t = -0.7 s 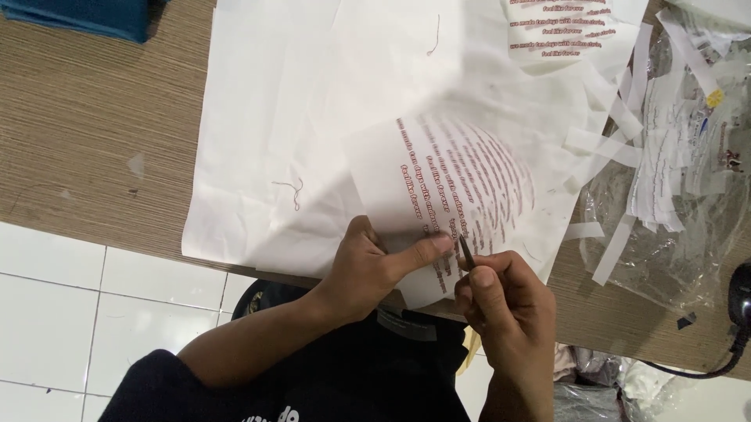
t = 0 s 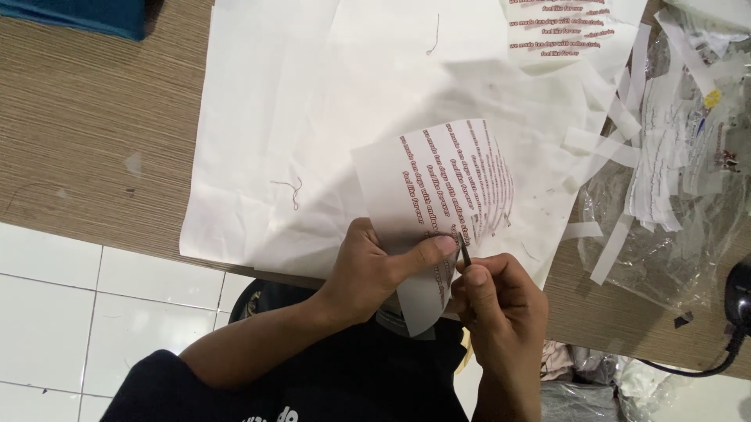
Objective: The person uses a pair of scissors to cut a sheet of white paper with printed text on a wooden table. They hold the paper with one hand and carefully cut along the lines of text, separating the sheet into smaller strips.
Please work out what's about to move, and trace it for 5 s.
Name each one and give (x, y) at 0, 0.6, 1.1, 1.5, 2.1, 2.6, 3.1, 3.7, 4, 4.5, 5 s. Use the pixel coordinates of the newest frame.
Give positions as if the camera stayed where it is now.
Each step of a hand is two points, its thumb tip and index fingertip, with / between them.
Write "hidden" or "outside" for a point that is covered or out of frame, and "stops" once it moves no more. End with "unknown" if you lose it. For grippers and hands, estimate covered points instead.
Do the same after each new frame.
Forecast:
translucent white sheet with red text: (439, 197) (448, 201) (441, 203) (446, 206) (426, 216) (425, 259) (432, 250) stops
small black thread snips: (467, 259) (470, 257) (466, 259) (469, 263) (466, 293) (518, 277) (506, 273) (498, 270) (499, 272) (489, 269) (486, 271)
left hand: (453, 243)/(456, 233) (457, 254)/(460, 244) (455, 257)/(460, 242) (455, 261)/(460, 246) (437, 248)/(441, 236) (438, 277)/(446, 263) (442, 267)/(457, 251) (441, 270)/(461, 212) (441, 271)/(462, 217) (440, 272)/(463, 228) (440, 273)/(462, 235)
right hand: (476, 269)/(465, 278) (478, 264)/(474, 283) (477, 267)/(473, 286) (479, 270)/(473, 285) (479, 299)/(465, 303) (507, 287)/(535, 262) (497, 277)/(518, 260) (488, 274)/(509, 258) (484, 276)/(509, 262) (481, 270)/(498, 260) (478, 275)/(496, 263)

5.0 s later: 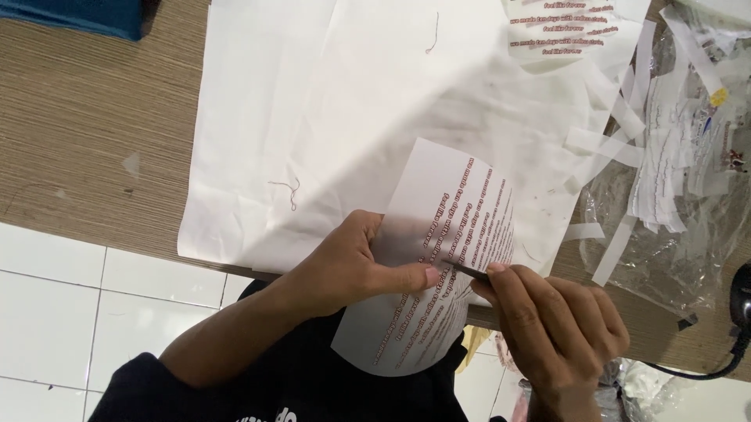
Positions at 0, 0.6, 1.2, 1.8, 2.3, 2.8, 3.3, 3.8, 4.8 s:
translucent white sheet with red text: (433, 258) (437, 296) (475, 200) (436, 246) (417, 247) (436, 238) (427, 235) (418, 236) (416, 239)
small black thread snips: (485, 277) (528, 226) (639, 241) (530, 246) (498, 225) (496, 230) (499, 237) (500, 244) (497, 247)
left hand: (438, 279)/(461, 240) (449, 308)/(461, 290) (340, 257)/(386, 212) (379, 151)/(359, 154) (423, 198)/(424, 167) (441, 187)/(467, 185) (440, 180)/(468, 178) stops
right hand: (476, 281)/(494, 268) (500, 254)/(485, 250) (601, 221)/(610, 232) (505, 243)/(529, 247) (485, 236)/(510, 217) (486, 237)/(505, 216) (491, 243)/(517, 228) (498, 244)/(516, 239) (493, 247)/(513, 241)

